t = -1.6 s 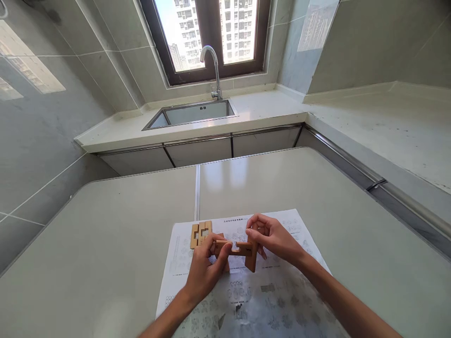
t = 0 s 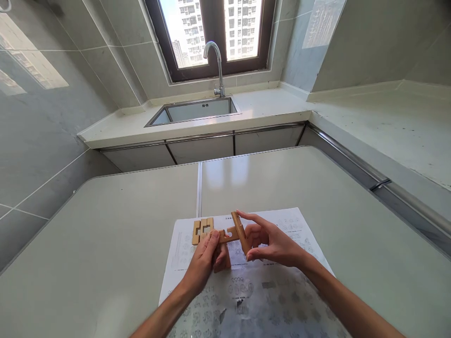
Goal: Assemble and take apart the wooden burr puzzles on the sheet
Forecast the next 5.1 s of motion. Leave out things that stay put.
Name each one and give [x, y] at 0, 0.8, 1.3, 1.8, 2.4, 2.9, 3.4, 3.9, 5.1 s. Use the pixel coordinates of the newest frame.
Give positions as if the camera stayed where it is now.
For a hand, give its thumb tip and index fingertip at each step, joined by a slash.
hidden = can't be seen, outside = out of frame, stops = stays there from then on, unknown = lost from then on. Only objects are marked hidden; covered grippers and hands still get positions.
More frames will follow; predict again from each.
brown flat-slat wooden cross puzzle: [233, 237] [235, 243] [235, 247] [238, 249] [239, 249] [240, 249] [218, 236] [224, 238] [221, 255]
left hand: [220, 229]/[220, 258] [226, 236]/[227, 256] [226, 238]/[234, 255] [231, 243]/[233, 260] [234, 247]/[235, 258] [235, 246]/[238, 260] [211, 230]/[220, 235] [217, 234]/[224, 243] [218, 242]/[205, 267]
right hand: [244, 260]/[234, 214] [239, 272]/[228, 222] [235, 277]/[227, 225] [237, 281]/[227, 220] [241, 285]/[229, 226] [242, 285]/[229, 226] [235, 277]/[226, 231] [233, 268]/[226, 235] [243, 280]/[233, 226]

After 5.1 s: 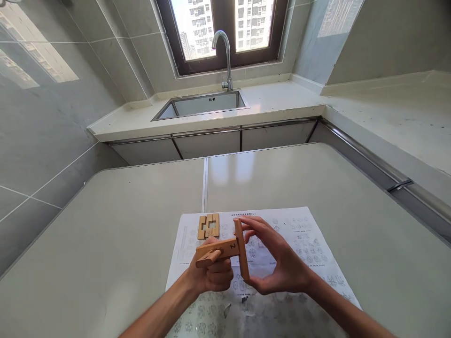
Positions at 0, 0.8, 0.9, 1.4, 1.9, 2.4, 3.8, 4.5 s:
brown flat-slat wooden cross puzzle: [225, 250] [230, 262] [230, 262] [232, 271] [233, 270] [266, 213] [291, 198] [292, 198]
left hand: [223, 237]/[209, 261] [233, 246]/[228, 262] [235, 247]/[230, 261] [242, 266]/[235, 264] [245, 258]/[240, 260] [239, 235]/[233, 257] [241, 239]/[233, 258] [240, 239]/[233, 259]
right hand: [248, 277]/[239, 221] [243, 283]/[231, 237] [241, 284]/[229, 238] [239, 286]/[227, 248] [241, 287]/[228, 246] [257, 228]/[267, 193] [280, 198]/[291, 203] [281, 198]/[294, 206]

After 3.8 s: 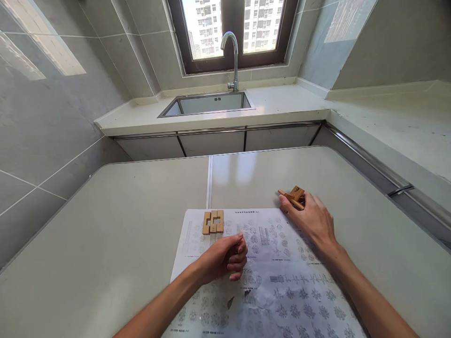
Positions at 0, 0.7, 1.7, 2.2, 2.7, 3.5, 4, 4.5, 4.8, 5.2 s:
light notched wooden puzzle piece: [206, 223] [206, 223] [206, 223] [206, 223] [206, 223] [210, 226] [234, 251] [229, 246] [231, 237] [237, 236]
light narrow-waisted wooden puzzle piece: [214, 222] [214, 222] [214, 222] [214, 222] [214, 222] [217, 222] [241, 248] stops
light notched wooden puzzle piece: [221, 221] [221, 221] [221, 221] [221, 221] [221, 221] [224, 222] [249, 248] [248, 249] [249, 246] [250, 235]
left hand: [246, 233]/[237, 252] [246, 234]/[238, 252] [247, 234]/[238, 253] [233, 236]/[224, 247] [230, 237]/[225, 210] [226, 237]/[223, 211] [250, 270]/[251, 235] [237, 270]/[237, 234] [238, 260]/[236, 224] [244, 257]/[238, 222]
right hand: [283, 197]/[294, 202] [285, 197]/[297, 205] [286, 197]/[300, 185] [296, 198]/[299, 189] [260, 226]/[254, 229] [259, 227]/[252, 230] [258, 227]/[252, 229] [249, 258]/[248, 235] [251, 262]/[247, 237] [256, 251]/[249, 226]

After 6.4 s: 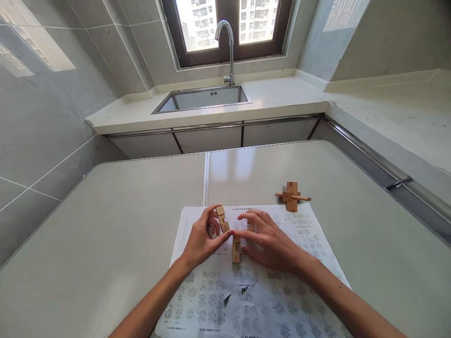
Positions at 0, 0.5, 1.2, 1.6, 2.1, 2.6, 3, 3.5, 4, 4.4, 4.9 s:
light notched wooden puzzle piece: [222, 219] [222, 218] [234, 230] [235, 231] [237, 237] [239, 242] [239, 245] [239, 244] [238, 243] [233, 235] [228, 225]
light narrow-waisted wooden puzzle piece: [236, 249] [238, 241] [242, 233] [239, 235] [237, 234] [237, 235] [237, 236] [236, 236] [235, 235] [232, 227] [226, 219]
left hand: [232, 231]/[222, 207] [232, 230]/[222, 206] [244, 251]/[237, 218] [245, 250]/[238, 219] [244, 255]/[239, 222] [244, 257]/[242, 228] [245, 266]/[243, 231] [247, 267]/[242, 229] [247, 267]/[240, 230] [244, 255]/[235, 224] [240, 240]/[228, 214]
right hand: [245, 245]/[233, 234] [241, 244]/[242, 239] [248, 230]/[245, 231] [246, 233]/[242, 235] [243, 239]/[247, 235] [243, 234]/[253, 243] [243, 233]/[257, 251] [244, 231]/[257, 253] [242, 233]/[256, 253] [252, 218]/[256, 235] [243, 240]/[245, 217]

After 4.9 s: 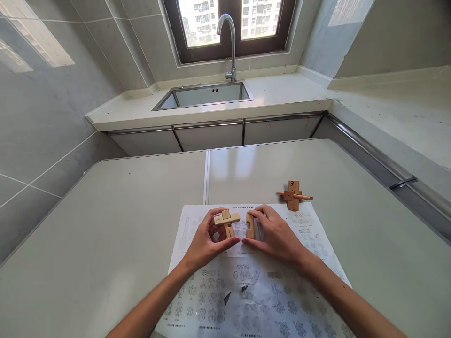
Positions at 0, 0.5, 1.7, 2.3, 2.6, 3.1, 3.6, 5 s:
light notched wooden puzzle piece: [228, 224] [230, 229] [239, 242] [241, 241] [239, 239] [248, 222] [270, 199] [274, 201]
light narrow-waisted wooden puzzle piece: [227, 219] [228, 223] [239, 237] [240, 237] [239, 237] [246, 221] [270, 198] [274, 200]
light notched wooden puzzle piece: [250, 225] [248, 231] [243, 244] [241, 246] [240, 248] [250, 222] [270, 203] [274, 202]
left hand: [240, 239]/[228, 213] [242, 245]/[230, 214] [246, 260]/[243, 228] [245, 261]/[242, 229] [247, 265]/[242, 227] [245, 254]/[235, 212] [239, 235]/[234, 216] [235, 228]/[235, 235]
right hand: [243, 239]/[245, 215] [247, 242]/[239, 225] [242, 244]/[240, 242] [247, 242]/[235, 243] [246, 241]/[250, 249] [254, 216]/[257, 245] [269, 201]/[267, 211] [249, 220]/[255, 232]

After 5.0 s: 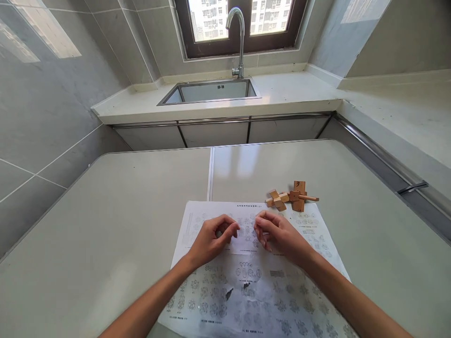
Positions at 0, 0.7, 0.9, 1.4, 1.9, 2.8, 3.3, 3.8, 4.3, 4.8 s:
left hand: [240, 225]/[239, 231] [243, 236]/[238, 242] [246, 253]/[240, 246] [243, 246]/[241, 247] [242, 244]/[241, 246] [240, 239]/[241, 244] [238, 238]/[238, 243] [234, 239]/[236, 244] stops
right hand: [254, 217]/[259, 230] [248, 225]/[253, 233] [248, 225]/[253, 233] [249, 225]/[253, 233] [248, 224]/[254, 233] [247, 222]/[253, 231] [248, 221]/[253, 230] [256, 212]/[260, 226] [291, 191]/[291, 217] [302, 188]/[292, 205]

